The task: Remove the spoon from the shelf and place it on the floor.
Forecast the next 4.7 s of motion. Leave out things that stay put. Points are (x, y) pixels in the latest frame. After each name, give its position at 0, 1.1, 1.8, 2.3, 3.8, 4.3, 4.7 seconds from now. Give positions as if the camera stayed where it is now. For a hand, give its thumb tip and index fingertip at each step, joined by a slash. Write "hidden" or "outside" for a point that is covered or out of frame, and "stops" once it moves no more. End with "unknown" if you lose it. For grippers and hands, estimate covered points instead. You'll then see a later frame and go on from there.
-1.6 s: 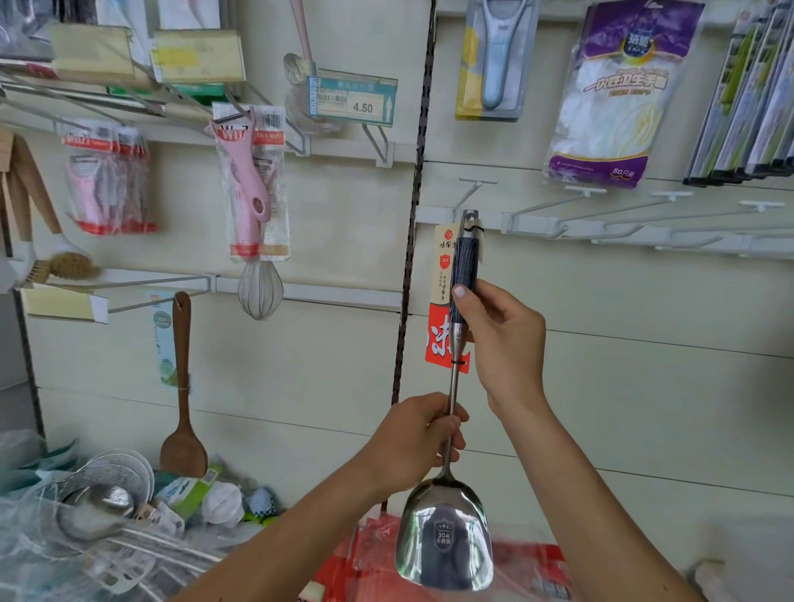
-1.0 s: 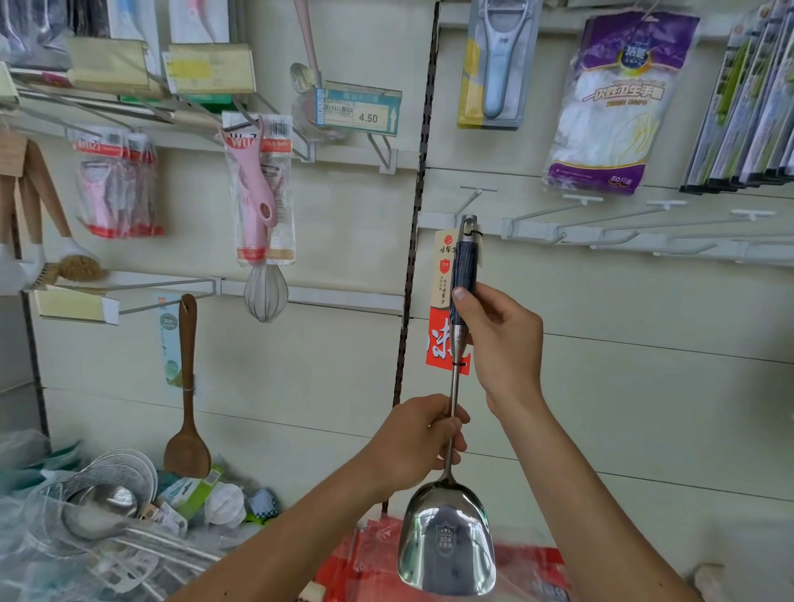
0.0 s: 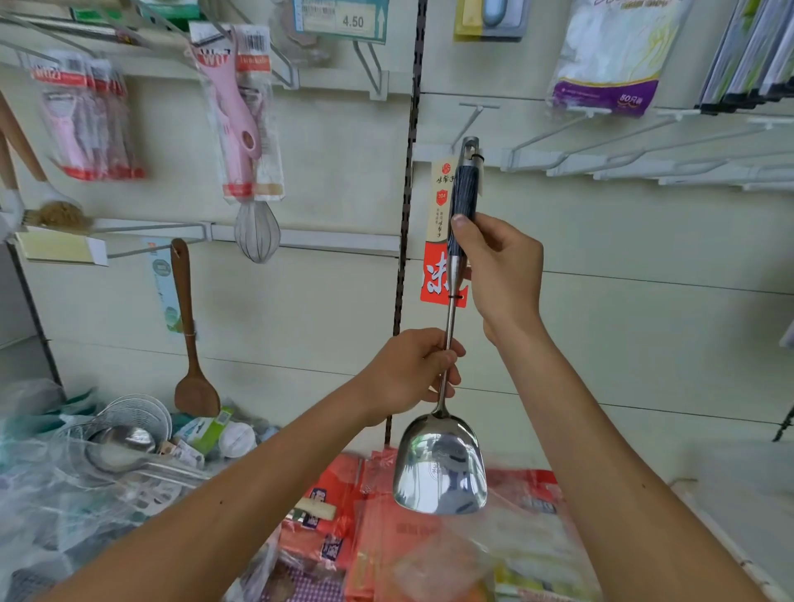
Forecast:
steel spatula with dark handle and red tag: (450, 319) (455, 319) (460, 332) (453, 322) (435, 243) hidden hidden
left hand: (446, 352)/(461, 358) (451, 349)/(469, 356) (455, 362)/(471, 370) (448, 353)/(464, 361) (333, 287)/(314, 260) outside unknown
right hand: (462, 218)/(457, 211) (468, 206)/(461, 204) (471, 224)/(464, 219) (464, 218)/(457, 215) (400, 250)/(404, 245) outside unknown

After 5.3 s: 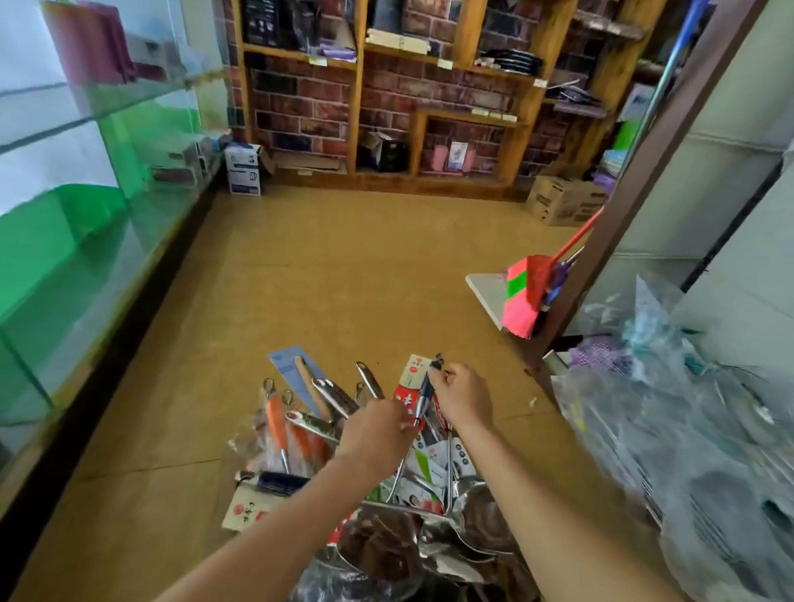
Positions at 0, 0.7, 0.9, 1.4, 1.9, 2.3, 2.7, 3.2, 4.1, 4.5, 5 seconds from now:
steel spatula with dark handle and red tag: (378, 505) (378, 505) (378, 505) (378, 505) (378, 505) (353, 513) (359, 511) (375, 456) outside hidden hidden
steel spatula with dark handle and red tag: (404, 457) (404, 431) (406, 425) (379, 427) (360, 451) (363, 461) (366, 464) (389, 446) (389, 446) hidden hidden
left hand: (413, 421)/(406, 426) (404, 424)/(400, 418) (407, 414)/(403, 418) (378, 419)/(376, 437) (361, 439)/(358, 449) (360, 449)/(358, 458) (369, 445)/(357, 445) (332, 372)/(310, 316) outside/(792, 341) unknown
right hand: (434, 367)/(442, 379) (422, 363)/(421, 369) (426, 347)/(425, 351) (396, 346)/(396, 351) (387, 457)/(382, 455) (383, 518)/(380, 503) (389, 515)/(383, 502) (386, 474)/(385, 461) (720, 443)/(726, 462) outside unknown

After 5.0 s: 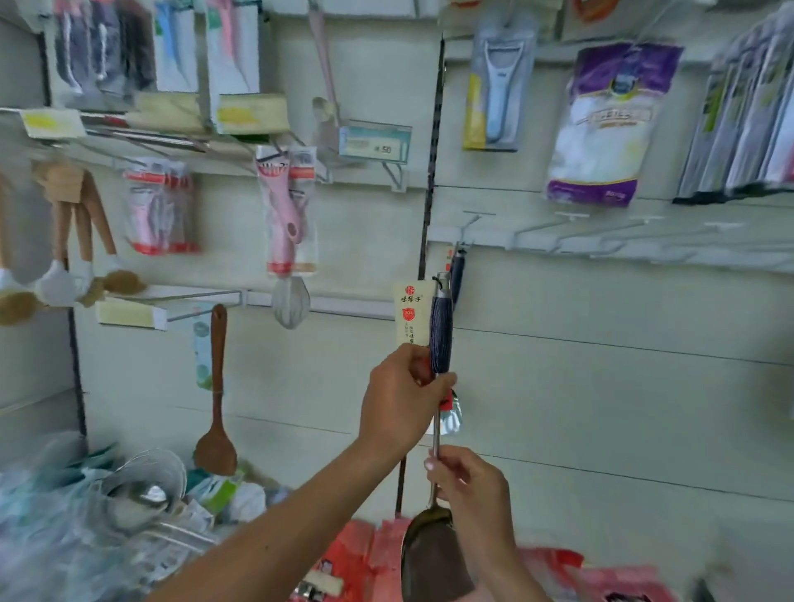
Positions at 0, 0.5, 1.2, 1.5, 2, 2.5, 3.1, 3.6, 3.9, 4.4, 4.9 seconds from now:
steel spatula with dark handle and red tag: (437, 432) (471, 404) (469, 384) (460, 378) (458, 372) (455, 351) (455, 342) (444, 346) stops
left hand: (453, 374)/(438, 361) (486, 329)/(469, 318) (480, 307)/(464, 297) (474, 302)/(463, 296) (468, 302)/(463, 297) (465, 291)/(456, 291) (467, 295)/(449, 285) (313, 315)/(295, 296) outside unknown
right hand: (428, 467)/(423, 461) (457, 434)/(452, 432) (454, 415)/(454, 407) (448, 412)/(446, 404) (446, 403)/(443, 399) (447, 375)/(443, 375) (447, 363)/(450, 358) (312, 373)/(330, 345) outside/(16, 437) unknown

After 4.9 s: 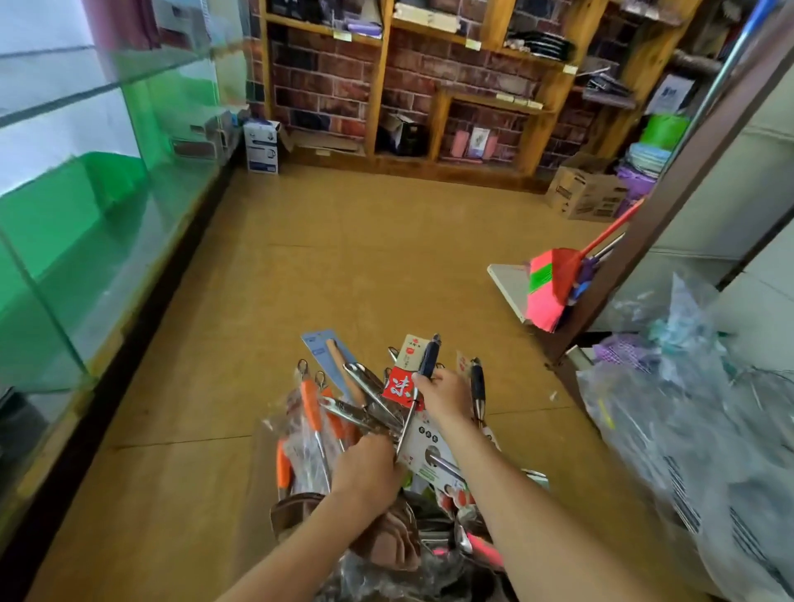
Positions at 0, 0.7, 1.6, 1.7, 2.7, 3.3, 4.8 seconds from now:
steel spatula with dark handle and red tag: (404, 432) (467, 420) hidden hidden hidden hidden hidden
left hand: (399, 458)/(389, 471) (470, 384)/(469, 402) unknown
right hand: (417, 376)/(419, 382) (478, 309)/(481, 304) unknown

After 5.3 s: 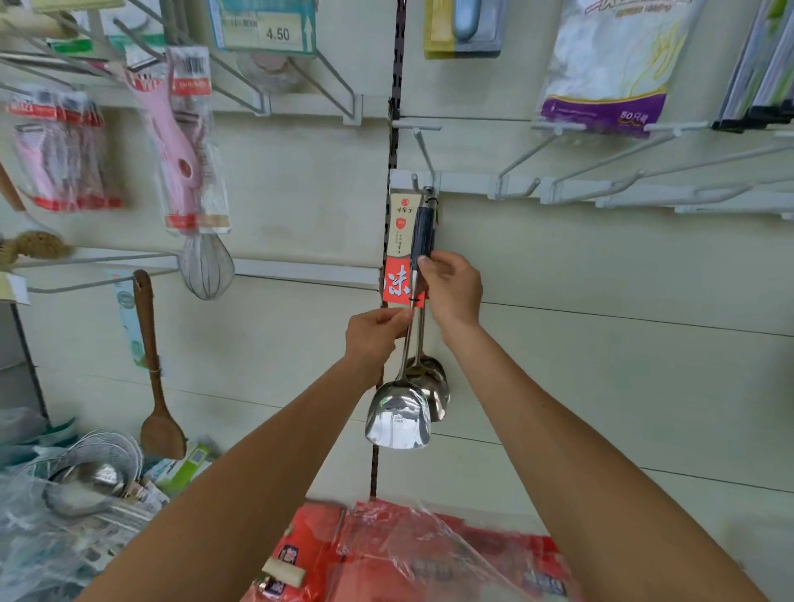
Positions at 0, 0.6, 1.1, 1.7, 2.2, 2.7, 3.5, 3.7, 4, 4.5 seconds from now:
steel spatula with dark handle and red tag: (409, 323) (423, 457) stops
left hand: (411, 313)/(407, 316) outside unknown
right hand: (424, 257)/(430, 256) (15, 353)/(71, 294) unknown

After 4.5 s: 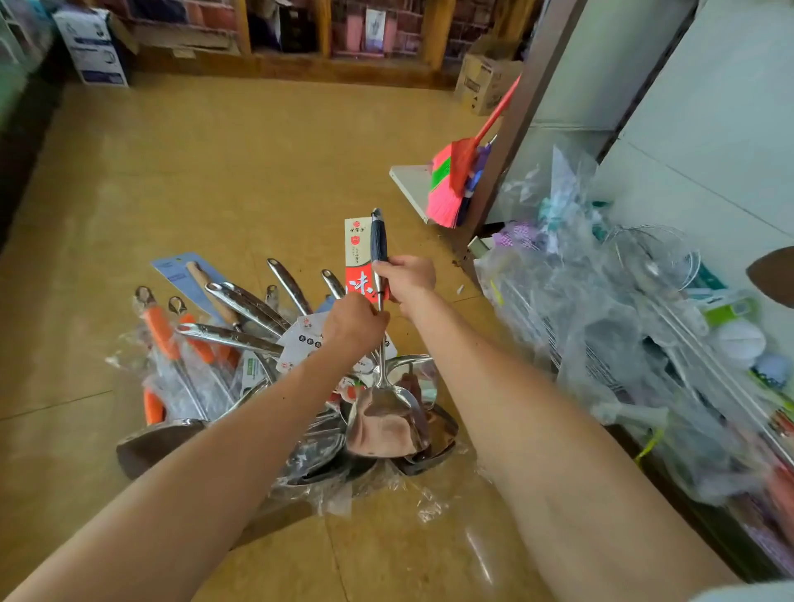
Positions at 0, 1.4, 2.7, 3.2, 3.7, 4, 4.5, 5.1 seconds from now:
steel spatula with dark handle and red tag: (382, 335) outside hidden hidden hidden hidden hidden hidden
left hand: (382, 311)/(373, 333) outside unknown
right hand: (371, 268)/(376, 269) outside unknown

